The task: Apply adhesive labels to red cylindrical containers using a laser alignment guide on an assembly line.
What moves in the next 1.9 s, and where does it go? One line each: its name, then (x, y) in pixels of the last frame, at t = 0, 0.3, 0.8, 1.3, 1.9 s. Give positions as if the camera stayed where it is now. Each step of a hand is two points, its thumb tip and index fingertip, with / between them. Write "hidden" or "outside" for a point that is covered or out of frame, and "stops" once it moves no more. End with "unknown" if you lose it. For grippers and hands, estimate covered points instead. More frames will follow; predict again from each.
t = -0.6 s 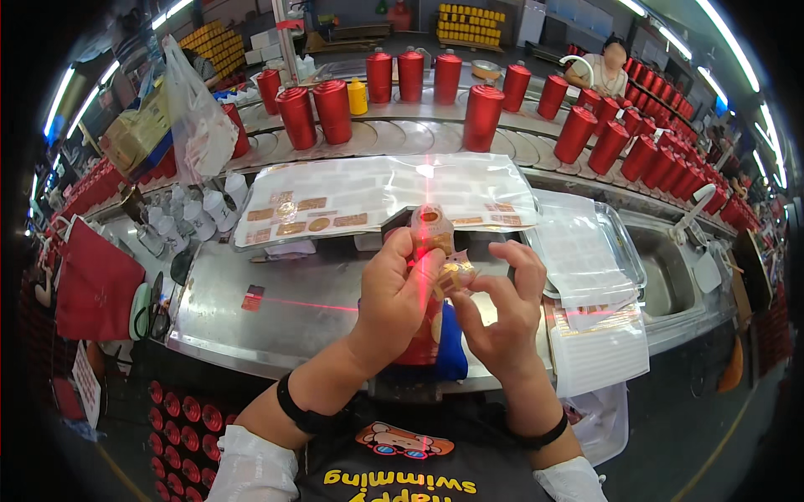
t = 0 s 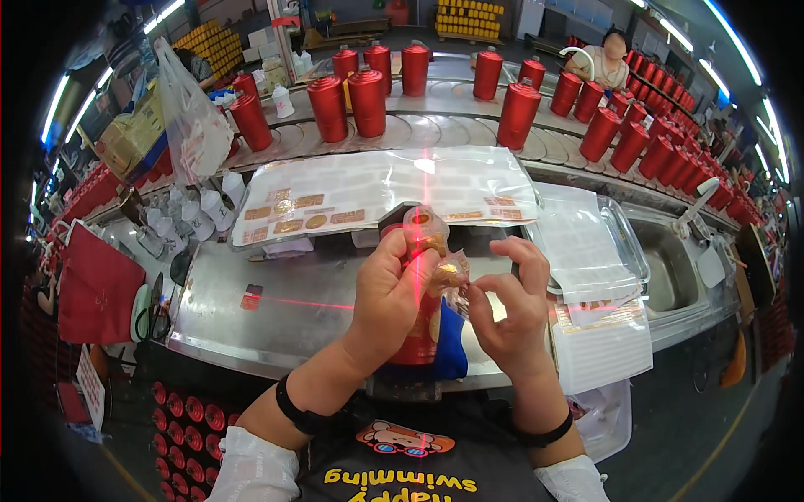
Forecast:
clear decal film with gold labels: (440, 257) (437, 258) (431, 261) (432, 269) (430, 276)
left hand: (429, 255)/(440, 239) (426, 255)/(439, 238) (431, 260)/(436, 238) (430, 260)/(440, 242) (418, 262)/(423, 237)
right hand: (474, 291)/(479, 284) (470, 295)/(479, 285) (465, 300)/(473, 293) (468, 301)/(475, 297) (469, 310)/(476, 306)

